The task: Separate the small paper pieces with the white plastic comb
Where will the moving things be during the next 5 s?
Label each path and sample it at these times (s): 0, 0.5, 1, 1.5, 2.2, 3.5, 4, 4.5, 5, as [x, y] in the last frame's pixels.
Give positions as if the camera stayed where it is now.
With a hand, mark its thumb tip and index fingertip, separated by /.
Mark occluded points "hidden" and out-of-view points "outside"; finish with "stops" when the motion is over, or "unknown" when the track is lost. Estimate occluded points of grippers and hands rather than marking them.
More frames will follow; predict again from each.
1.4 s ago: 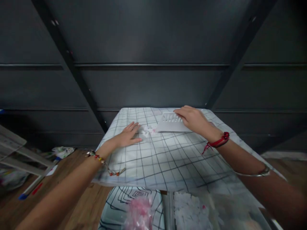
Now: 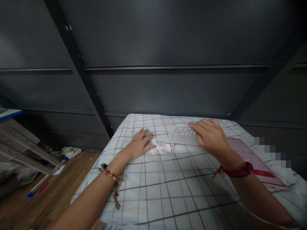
white plastic comb: [183, 135] [185, 137] [184, 144] [182, 141] [175, 155] [181, 147] [180, 152] [177, 147] [182, 145]
pile of small paper pieces: [162, 147] [163, 148] [161, 152] [161, 153] [158, 152] [159, 150] [158, 151] [157, 149] [160, 150]
right hand: [198, 130]/[187, 127] [197, 130]/[188, 128] [196, 134]/[187, 136] [195, 133]/[184, 134] [189, 143]/[179, 146] [197, 138]/[186, 139] [194, 140]/[184, 143] [192, 139]/[182, 141] [196, 136]/[185, 137]

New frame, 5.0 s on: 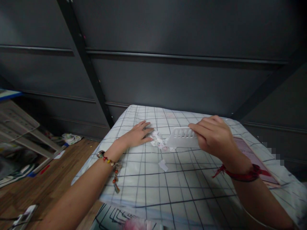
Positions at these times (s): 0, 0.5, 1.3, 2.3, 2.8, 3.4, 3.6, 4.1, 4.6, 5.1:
white plastic comb: [183, 138] [179, 137] [176, 140] [178, 142] [181, 141] [185, 139] [181, 140] [178, 144] [177, 145] [179, 153]
pile of small paper pieces: [160, 142] [160, 141] [159, 140] [157, 139] [158, 139] [159, 139] [158, 140] [156, 139] [168, 143] [168, 143]
left hand: [152, 140]/[153, 130] [152, 139]/[153, 130] [152, 139]/[152, 130] [151, 139]/[152, 130] [151, 139]/[152, 130] [151, 139]/[152, 131] [151, 139]/[152, 130] [151, 139]/[152, 130] [151, 139]/[152, 129] [154, 157]/[161, 135]
right hand: [199, 130]/[188, 130] [197, 129]/[186, 130] [193, 133]/[182, 133] [197, 133]/[185, 133] [198, 132]/[187, 133] [202, 131]/[189, 131] [200, 131]/[188, 132] [193, 135]/[183, 137] [193, 137]/[183, 140] [197, 146]/[188, 152]

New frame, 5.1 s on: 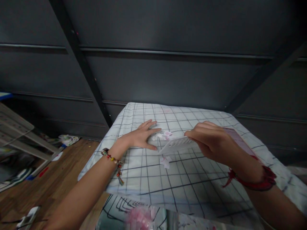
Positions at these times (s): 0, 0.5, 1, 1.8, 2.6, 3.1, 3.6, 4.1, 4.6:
white plastic comb: [177, 144] [185, 155] [204, 165] [242, 189] [218, 158] [219, 151] [202, 131] [205, 162] [209, 183]
left hand: [155, 151]/[160, 130] [160, 161]/[172, 141] [174, 172]/[184, 155] [174, 172]/[183, 157] [174, 175]/[184, 165] [172, 155]/[179, 147] [166, 153]/[170, 134] [170, 167]/[178, 145] [173, 176]/[183, 153]
right hand: [194, 136]/[186, 142] [201, 151]/[191, 154] [230, 156]/[213, 159] [278, 183]/[244, 172] [238, 150]/[222, 147] [236, 142]/[220, 140] [212, 120]/[203, 120] [232, 155]/[213, 155] [238, 175]/[215, 175]

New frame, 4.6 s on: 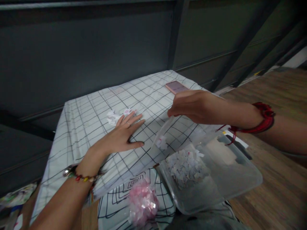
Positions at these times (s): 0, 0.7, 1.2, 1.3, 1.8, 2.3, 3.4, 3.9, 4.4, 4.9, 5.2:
white plastic comb: [164, 130] [202, 131] [155, 99] [142, 97] [112, 97] [113, 104] [99, 101] [127, 106] [144, 108] [143, 109] [129, 109]
pile of small paper pieces: [118, 116] [118, 116] [118, 116] [118, 116] [118, 116] [118, 119] [119, 125] [118, 126] [122, 124] [121, 123] [116, 124]
left hand: [144, 145]/[145, 122] [151, 149]/[155, 127] [122, 127]/[117, 109] [118, 126]/[111, 111] [104, 124]/[98, 117] [105, 125]/[99, 118] [81, 127]/[76, 123] [117, 131]/[112, 116] [123, 136]/[117, 117] stops
right hand: [176, 111]/[166, 122] [204, 115]/[201, 116] [160, 86]/[155, 91] [148, 83]/[142, 89] [121, 86]/[110, 87] [121, 91]/[111, 96] [103, 88]/[99, 93] [137, 90]/[128, 95] [160, 95]/[148, 100] [158, 95]/[147, 99] [144, 93]/[136, 102]

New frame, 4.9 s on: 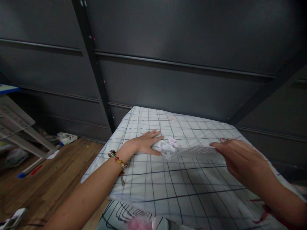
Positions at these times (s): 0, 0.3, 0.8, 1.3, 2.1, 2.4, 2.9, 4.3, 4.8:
white plastic comb: [199, 153] [188, 145] [184, 149] [184, 151] [185, 158] [185, 158] [201, 154] [187, 154] [193, 167]
right hand: [225, 152]/[210, 148] [214, 144]/[198, 143] [200, 147]/[192, 150] [200, 153]/[196, 156] [211, 156]/[198, 157] [211, 160]/[199, 161] [231, 158]/[213, 155] [213, 150]/[198, 150] [224, 164]/[209, 164]

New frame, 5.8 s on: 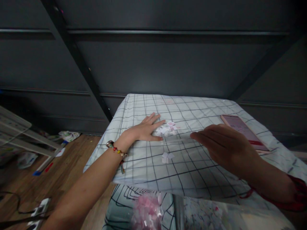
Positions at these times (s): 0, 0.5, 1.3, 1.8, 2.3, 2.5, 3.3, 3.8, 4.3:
white plastic comb: [181, 139] [185, 139] [187, 159] [230, 163] [239, 168] [255, 185] [233, 136] [187, 111] [189, 115]
left hand: [162, 142]/[165, 122] [162, 137]/[165, 119] [165, 146]/[167, 116] [179, 172]/[187, 148] [190, 174]/[194, 153] [195, 179]/[199, 156] [174, 137]/[175, 122] [159, 117]/[154, 109] [160, 122]/[155, 113]
right hand: [207, 137]/[193, 139] [213, 138]/[198, 140] [211, 145]/[196, 151] [249, 144]/[230, 147] [264, 155]/[253, 156] [277, 172]/[261, 170] [254, 127]/[238, 126] [204, 103]/[188, 98] [206, 108]/[193, 106]

